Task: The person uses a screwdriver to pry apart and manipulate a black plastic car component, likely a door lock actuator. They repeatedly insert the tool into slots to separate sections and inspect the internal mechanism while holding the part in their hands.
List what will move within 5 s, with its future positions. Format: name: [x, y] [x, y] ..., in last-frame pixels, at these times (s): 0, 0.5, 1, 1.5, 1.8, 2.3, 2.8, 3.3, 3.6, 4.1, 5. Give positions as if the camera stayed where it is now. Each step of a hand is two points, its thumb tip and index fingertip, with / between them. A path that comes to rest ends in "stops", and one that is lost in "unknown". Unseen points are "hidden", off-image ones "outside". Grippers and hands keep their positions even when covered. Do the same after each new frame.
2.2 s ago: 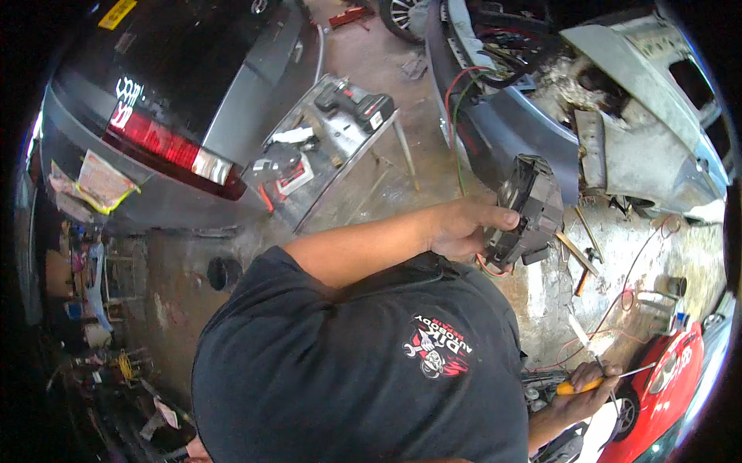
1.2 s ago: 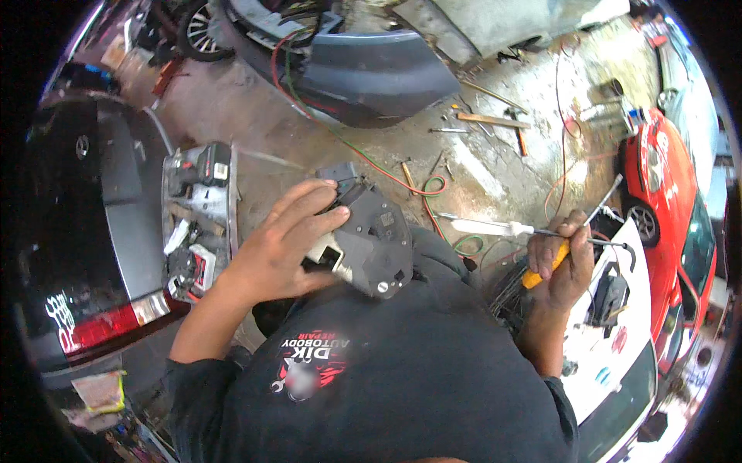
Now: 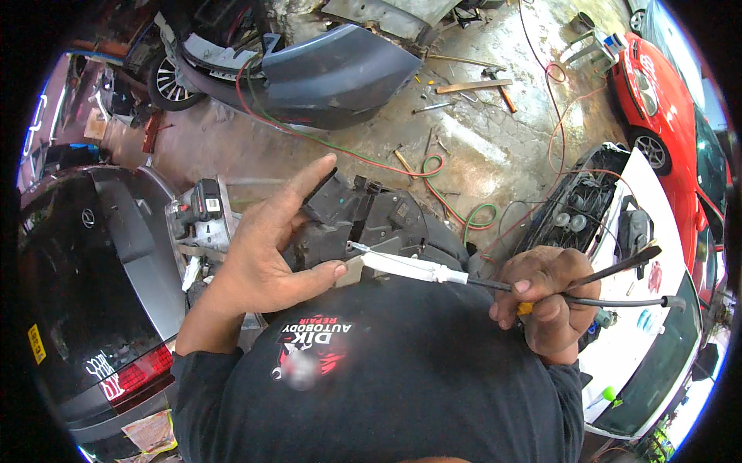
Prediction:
black door lock actuator: [365, 226] [371, 225] [375, 218] [384, 221] [387, 230] [386, 230] [388, 229] [391, 224] [390, 220] [391, 221] [396, 213]
yellow-handled screwdriver: [574, 284] [569, 289] [556, 284] [555, 278] [553, 249] [541, 257] [536, 259] [547, 252] [551, 248] [550, 249] [477, 222]
black cable with white end sleeve: [516, 289] [513, 291] [513, 286] [516, 285] [524, 263] [526, 276] [516, 271] [523, 262] [533, 260] [537, 265] [525, 255]
left hand: [339, 270]/[331, 162] [354, 265]/[337, 156] [361, 258]/[344, 152] [356, 261]/[374, 205] [356, 267]/[375, 223] [353, 266]/[368, 228] [355, 262]/[366, 230] [366, 258]/[369, 233] [371, 255]/[371, 231] [367, 259]/[373, 222] [377, 249]/[377, 226]
right hand: [542, 303]/[519, 290] [542, 306]/[518, 293] [532, 300]/[509, 280] [523, 289]/[503, 279] [541, 259]/[511, 260] [528, 274]/[503, 278] [530, 267]/[500, 270] [538, 262]/[511, 258] [515, 262]/[508, 250] [498, 260]/[502, 252] [437, 258]/[449, 236]

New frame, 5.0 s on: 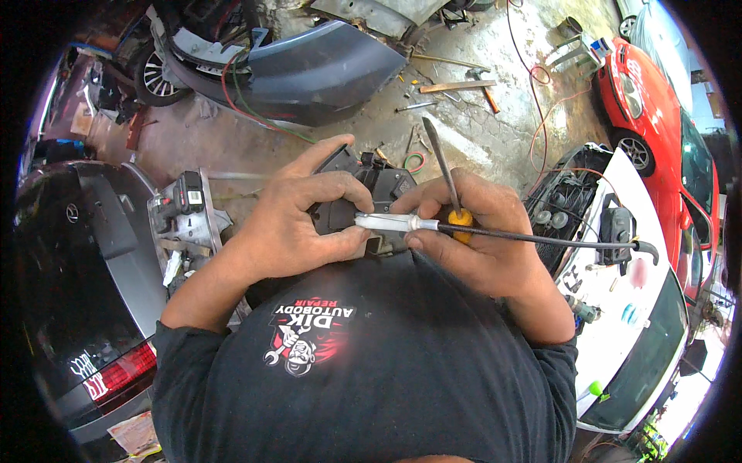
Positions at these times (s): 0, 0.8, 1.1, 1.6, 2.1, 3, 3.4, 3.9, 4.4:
black door lock actuator: [376, 197] [372, 201] [363, 212] [369, 210] [368, 209] [376, 194] [367, 209] [368, 218] [371, 205]
yellow-handled screwdriver: [456, 203] [451, 228] [435, 227] [429, 223] [420, 194] [428, 172] [422, 204] [405, 225] [396, 188]
black cable with white end sleeve: [504, 235] [494, 263] [510, 266] [517, 246] [506, 193] [514, 146] [504, 170] [521, 217] [461, 112]
left hand: [356, 232]/[357, 210] [351, 251]/[356, 217] [358, 247]/[367, 215] [358, 234]/[366, 209] [351, 228]/[357, 207] [363, 220]/[364, 202] [375, 238]/[372, 185] [363, 248]/[363, 180] [383, 237]/[377, 137]
right hand: [416, 239]/[428, 217] [416, 259]/[416, 241] [425, 250]/[418, 237] [438, 244]/[418, 234] [419, 232]/[402, 213] [408, 202]/[414, 204] [407, 239]/[408, 234] [395, 256]/[405, 247] [401, 233]/[413, 217]

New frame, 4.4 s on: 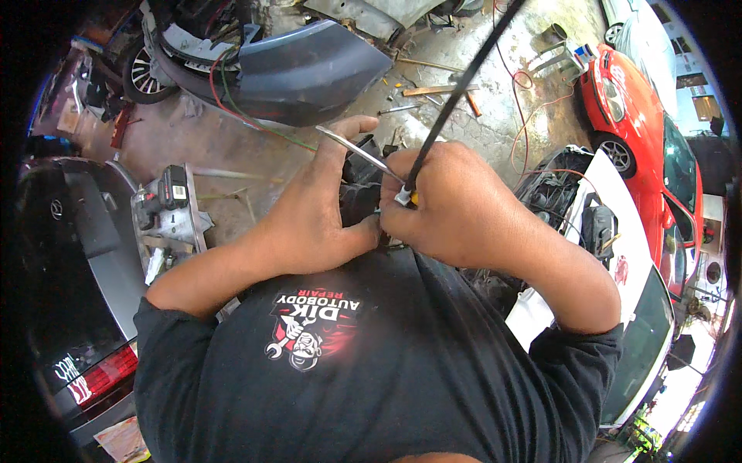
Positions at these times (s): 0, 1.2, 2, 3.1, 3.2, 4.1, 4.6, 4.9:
black door lock actuator: [363, 189] [371, 185] [382, 197] [388, 210] [387, 212] [389, 207] stops
yellow-handled screwdriver: [388, 172] [410, 168] [451, 193] [464, 164] [464, 163] [463, 167] [470, 166] [487, 164]
black cable with white end sleeve: [452, 101] [451, 107] [501, 118] [493, 126] [492, 124] [504, 135] [510, 140] [523, 144]
left hand: [375, 221]/[371, 123] [375, 220]/[379, 126] [378, 217]/[384, 139] [375, 248]/[386, 149] [374, 244]/[389, 151] [384, 244]/[389, 148] [363, 249]/[388, 142] [367, 245]/[390, 138]
right hand: [393, 215]/[404, 201] [406, 198]/[417, 196] [402, 194]/[413, 165] [423, 176]/[427, 171] [423, 179]/[427, 173] [420, 186]/[428, 180] [427, 189]/[432, 173] [440, 187]/[444, 174]

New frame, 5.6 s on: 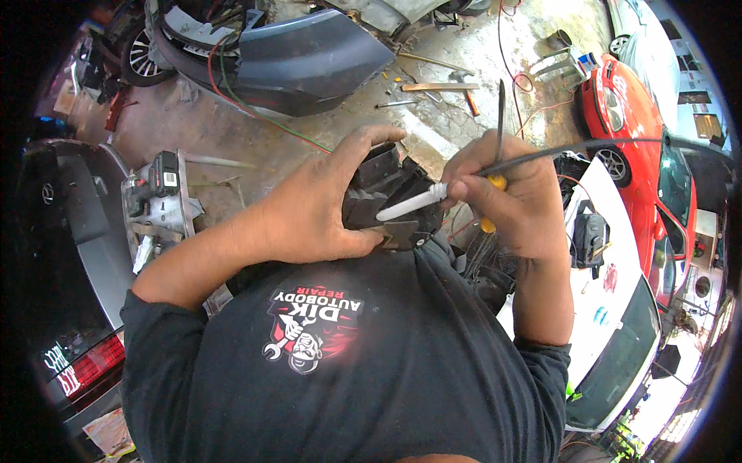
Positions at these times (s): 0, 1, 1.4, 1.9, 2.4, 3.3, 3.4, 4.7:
black door lock actuator: [392, 197] [399, 204] [395, 215] [388, 227] [371, 229] [359, 223] [360, 221] [381, 210]
yellow-handled screwdriver: [497, 171] [465, 152] [459, 158] [424, 151] [397, 154] [410, 177] [413, 175] [635, 73]
black cable with white end sleeve: [533, 156] [512, 117] [503, 116] [451, 114] [415, 95] [368, 67] [374, 68] [545, 61]
left hand: [374, 235]/[400, 133] [394, 214]/[397, 154] [403, 208]/[388, 183] [387, 214]/[370, 186] [367, 200]/[345, 185] [340, 195]/[328, 177] [343, 196]/[337, 171] [384, 173]/[367, 167]
right hand: [450, 186]/[459, 181] [422, 172]/[433, 166] [419, 179]/[424, 173] [395, 189]/[401, 180] [373, 192]/[373, 165] [390, 216]/[390, 204] [388, 207]/[387, 191] [652, 48]/[636, 33]

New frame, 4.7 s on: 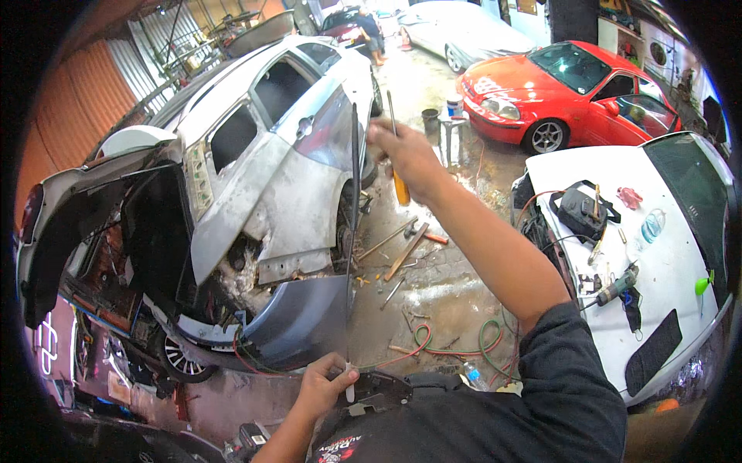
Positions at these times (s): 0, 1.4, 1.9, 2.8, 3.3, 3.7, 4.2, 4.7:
black door lock actuator: [373, 391] [362, 366] [339, 341] [326, 339] [311, 334] [349, 353] [370, 372] [375, 369]
yellow-handled screwdriver: [397, 156] [433, 175] [384, 358] [383, 358] [391, 360] [413, 343] [420, 360] [424, 355]
black cable with white end sleeve: [351, 249] [323, 324] [277, 327] [255, 312] [260, 316] [286, 318] [282, 335] [269, 322]
left hand: [356, 373]/[349, 376] [331, 343]/[335, 349] [302, 336]/[316, 330] [287, 333]/[295, 328] [276, 327]/[288, 323] [307, 342]/[315, 337] [249, 307]/[261, 308] [182, 254]/[188, 256]
right hand: [373, 131]/[367, 132] [408, 152]/[404, 163] [391, 364]/[388, 369] [358, 356]/[351, 346] [358, 357]/[353, 354] [374, 326]/[373, 325] [383, 365]/[382, 355] [387, 359]/[385, 335]

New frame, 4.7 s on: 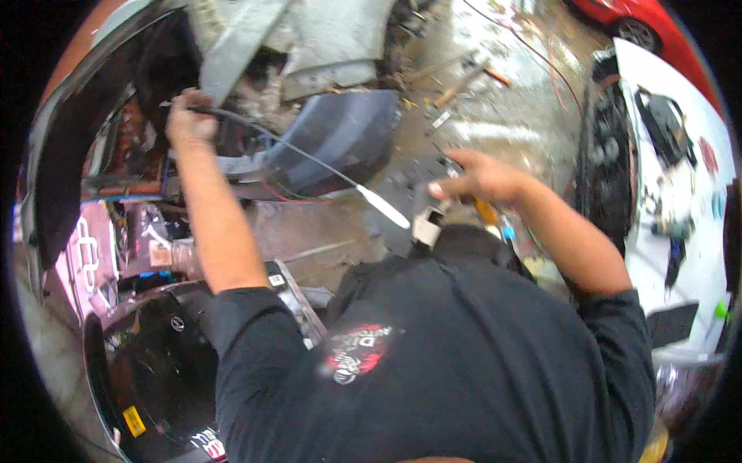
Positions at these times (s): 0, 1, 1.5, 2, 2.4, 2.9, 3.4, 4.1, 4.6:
black door lock actuator: [412, 206] [391, 224] [425, 249] [430, 230] [425, 230] [435, 241] [433, 247] [437, 235] [431, 226]
yellow-handled screwdriver: [478, 200] [457, 209] [490, 225] [518, 197] [538, 176] [542, 181] hidden hidden hidden
black cable with white end sleeve: [290, 146] [234, 188] [281, 228] [264, 231] [263, 233] [254, 249] [258, 257] [276, 240] [277, 250]
left hand: [182, 94]/[189, 93] [136, 152]/[142, 144] [214, 178]/[223, 175] [184, 204]/[193, 196] [199, 219]/[206, 215] [186, 232]/[193, 227] [192, 244]/[194, 242] [197, 229]/[205, 222] [206, 229]/[210, 225]
right hand: [431, 196]/[431, 163] [409, 201]/[406, 208] [420, 209]/[433, 235] [467, 204]/[439, 198] [475, 229]/[436, 203] [474, 232]/[450, 206] [470, 230]/[452, 217] [483, 229]/[470, 203] [476, 251]/[464, 220]

